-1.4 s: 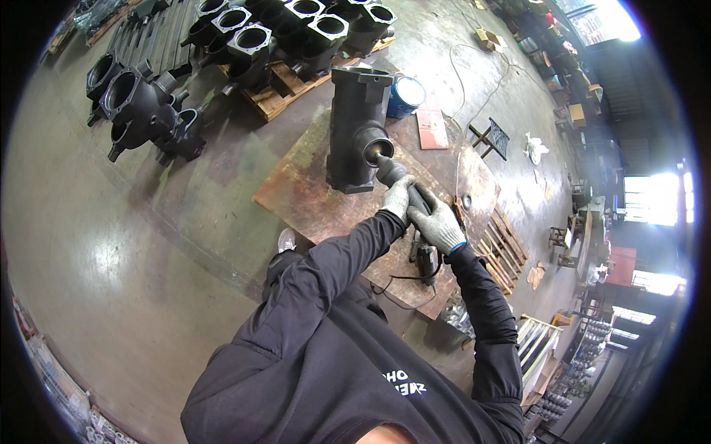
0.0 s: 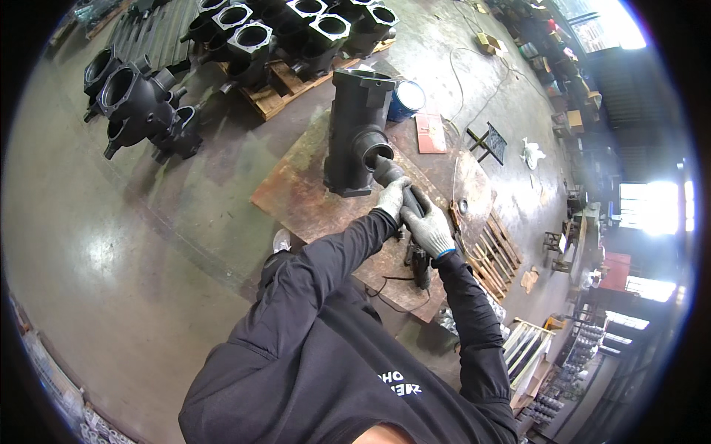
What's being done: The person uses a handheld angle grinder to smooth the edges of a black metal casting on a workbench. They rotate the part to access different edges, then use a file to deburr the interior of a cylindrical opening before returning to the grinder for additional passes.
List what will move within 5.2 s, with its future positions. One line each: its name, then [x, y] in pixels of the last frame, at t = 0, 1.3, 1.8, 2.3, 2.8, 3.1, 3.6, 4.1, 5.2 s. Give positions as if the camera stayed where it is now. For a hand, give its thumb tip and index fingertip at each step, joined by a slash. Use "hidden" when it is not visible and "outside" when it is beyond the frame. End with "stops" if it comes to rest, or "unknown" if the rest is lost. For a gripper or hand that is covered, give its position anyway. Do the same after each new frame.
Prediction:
left hand: [408, 178]/[404, 184] [411, 181]/[408, 184] [394, 162]/[401, 172] [407, 176]/[410, 183] [411, 184]/[413, 190] [400, 166]/[403, 176] [404, 168]/[408, 177] [414, 182]/[418, 190] [410, 171]/[415, 178]
right hand: [403, 209]/[414, 188] [407, 215]/[417, 194] [390, 188]/[402, 173] [403, 208]/[415, 189] [406, 216]/[418, 197] [396, 195]/[407, 179] [399, 199]/[410, 183] [412, 216]/[423, 194] [409, 202]/[418, 184]

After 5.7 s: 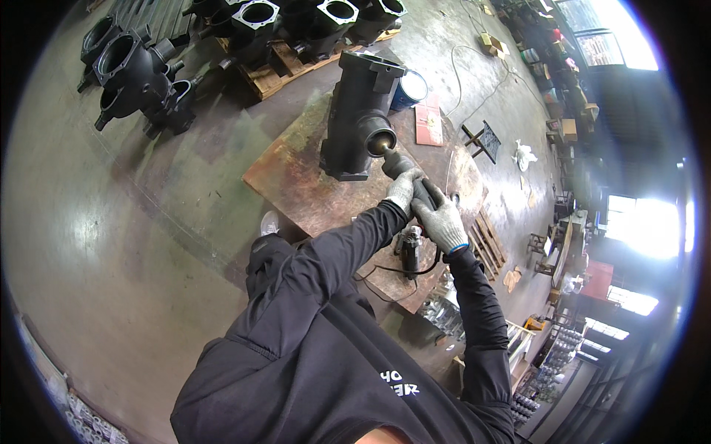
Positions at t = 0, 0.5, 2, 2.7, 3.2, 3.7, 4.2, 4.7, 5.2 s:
dark straight die grinder: [410, 179] [396, 158] [397, 158] [408, 176] [405, 173] [395, 157] [407, 175] [403, 170] [394, 160]
left hand: [416, 170]/[420, 177] [399, 147]/[407, 159] [402, 146]/[408, 157] [416, 167]/[419, 174] [412, 164]/[416, 171] [400, 142]/[407, 153] [414, 165]/[417, 171] [409, 161]/[410, 170] [398, 147]/[402, 162]
right hand: [417, 201]/[425, 180] [399, 174]/[407, 161] [402, 175]/[407, 160] [416, 202]/[423, 184] [410, 195]/[418, 177] [399, 172]/[405, 156] [414, 198]/[422, 179] [410, 192]/[415, 175] [398, 176]/[403, 161]

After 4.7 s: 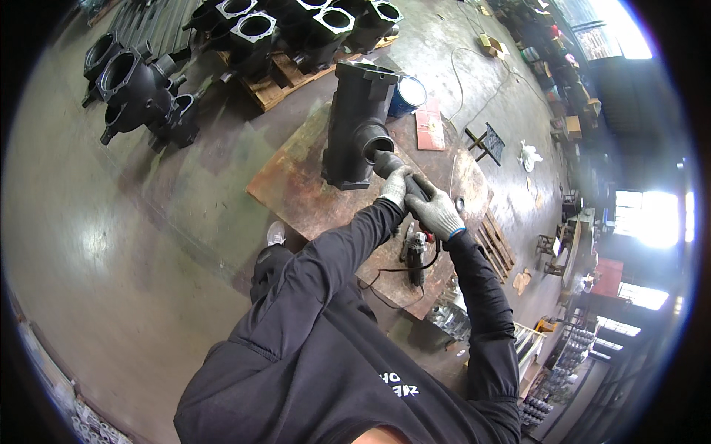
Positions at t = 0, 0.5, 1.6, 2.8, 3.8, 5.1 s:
left hand: [408, 167]/[411, 176] [397, 154]/[403, 169] [393, 158]/[393, 169] [402, 166]/[401, 174] [413, 181]/[409, 186] [412, 176]/[414, 184]
right hand: [408, 198]/[414, 181] [397, 183]/[402, 168] [392, 188]/[401, 173] [399, 197]/[409, 181] [408, 213]/[420, 193] [409, 208]/[421, 190]

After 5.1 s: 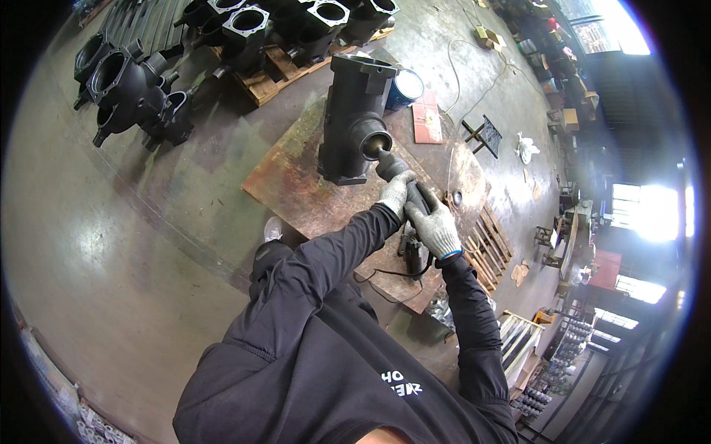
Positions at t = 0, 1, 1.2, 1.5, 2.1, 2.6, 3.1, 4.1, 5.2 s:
black metal casting: [354, 119] [354, 119] [354, 119] [354, 119] [354, 119] [354, 119] [338, 119] [325, 116] [337, 129]
dark straight die grinder: [403, 181] [390, 163] [402, 179] [392, 199] [411, 247] [451, 275] [434, 239] [445, 234] [445, 234]
left hand: [410, 171]/[413, 179] [395, 149]/[401, 162] [408, 169]/[410, 175] [400, 191]/[403, 200] [419, 259]/[409, 257] [372, 163]/[363, 159] [385, 72]/[362, 59] [377, 60]/[350, 53] [365, 97]/[353, 88]
right hand: [408, 205]/[419, 185] [393, 176]/[402, 164] [405, 200]/[415, 181] [395, 229]/[409, 208] [399, 280]/[411, 265] [441, 295]/[458, 284] [434, 262]/[444, 248] [429, 256]/[438, 253] [343, 239]/[346, 235]

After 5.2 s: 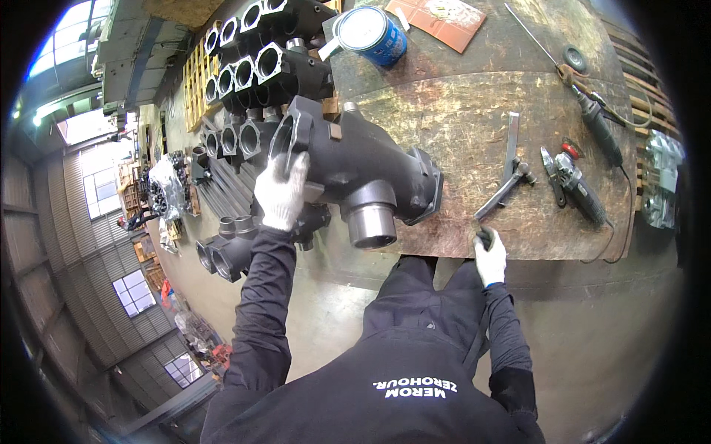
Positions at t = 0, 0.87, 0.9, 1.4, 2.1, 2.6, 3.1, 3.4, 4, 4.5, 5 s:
black metal casting: [355, 166] [351, 207] [351, 208] [350, 219] [339, 217] [417, 175] [421, 151] [417, 159] [403, 137] stops
angle grinder with red brush head: [579, 186] [579, 186] [579, 186] [579, 186] [579, 186] [579, 186] [579, 186] [582, 196] [560, 231] [514, 202] [497, 196]
left hand: [303, 158]/[295, 156] [314, 252]/[297, 224] [314, 247]/[295, 224] [310, 242]/[301, 241] [267, 227]/[274, 238] [342, 155]/[346, 169] [348, 125]/[351, 140] [342, 128]/[347, 140] [506, 279]/[496, 246] [507, 278]/[499, 243] [507, 258]/[494, 231]
right hand: [476, 239]/[482, 228] [435, 205]/[423, 211] [435, 204]/[422, 211] [440, 202]/[427, 206] [416, 192]/[414, 204] [496, 167]/[488, 187] [514, 118]/[511, 137] [586, 220]/[607, 201] [550, 258]/[551, 236] [485, 210]/[535, 180] [464, 188]/[514, 172]

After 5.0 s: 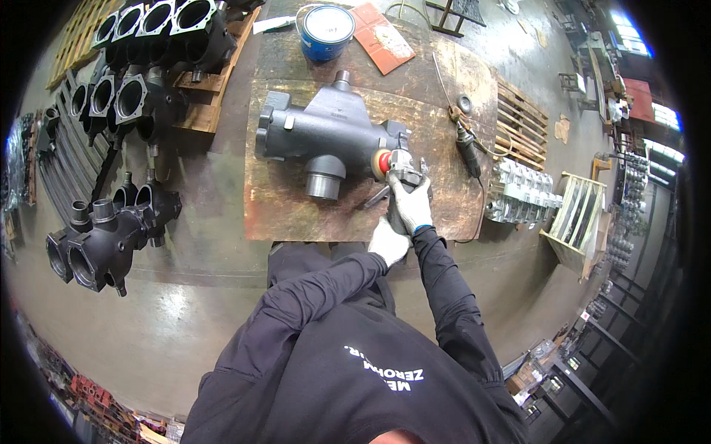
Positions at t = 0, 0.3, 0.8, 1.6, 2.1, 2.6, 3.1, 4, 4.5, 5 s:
angle grinder with red brush head: [400, 189] [395, 175] [393, 179] [317, 142] [317, 148] [313, 144] [399, 182] [456, 198] [445, 193] [449, 195]
left hand: [410, 234]/[391, 216] [408, 215]/[393, 201] [405, 219]/[393, 200] [349, 177]/[344, 166] [350, 177]/[345, 167] [347, 176]/[342, 167] [412, 235]/[400, 209] [373, 216]/[363, 210] [231, 144]/[216, 137] [230, 112]/[213, 114]
right hand: [388, 179]/[419, 172] [384, 161]/[413, 156] [380, 166]/[411, 160] [295, 140]/[331, 112] [295, 143]/[330, 114] [292, 142]/[331, 114] [383, 191]/[423, 160] [440, 215]/[456, 213] [433, 204]/[453, 200] [437, 218]/[458, 217]

